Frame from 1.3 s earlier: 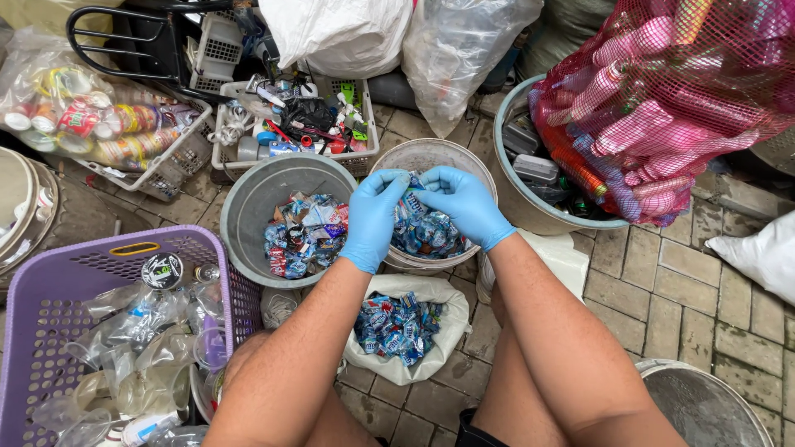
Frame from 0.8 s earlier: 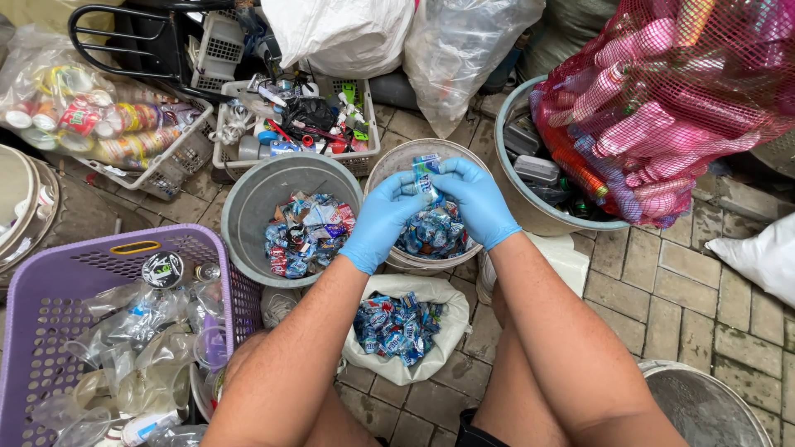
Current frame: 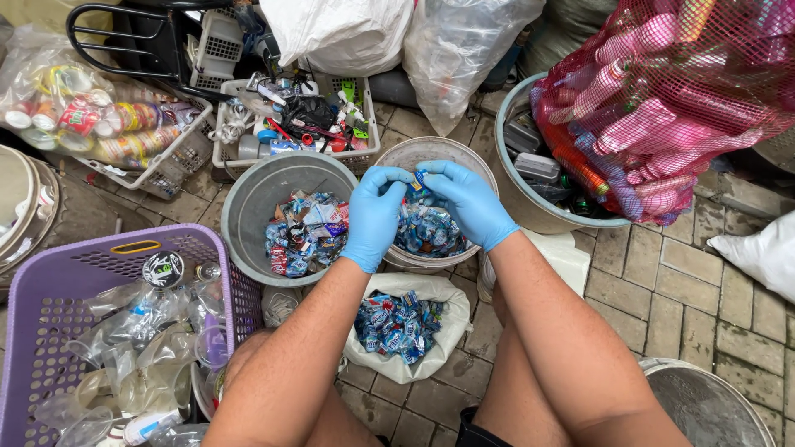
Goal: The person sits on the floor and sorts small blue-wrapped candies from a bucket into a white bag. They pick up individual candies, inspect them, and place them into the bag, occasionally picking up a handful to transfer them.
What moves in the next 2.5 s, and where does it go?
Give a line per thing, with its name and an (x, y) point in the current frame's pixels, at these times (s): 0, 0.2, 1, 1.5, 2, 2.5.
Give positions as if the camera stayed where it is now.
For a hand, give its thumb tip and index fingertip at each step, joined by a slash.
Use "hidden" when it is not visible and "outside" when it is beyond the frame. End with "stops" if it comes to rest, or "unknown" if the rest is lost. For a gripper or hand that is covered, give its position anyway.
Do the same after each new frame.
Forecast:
right hand: (423, 174)/(415, 167) (420, 186)/(417, 176) (426, 182)/(423, 174) (421, 184)/(422, 158) (406, 186)/(405, 173) (421, 181)/(414, 171)

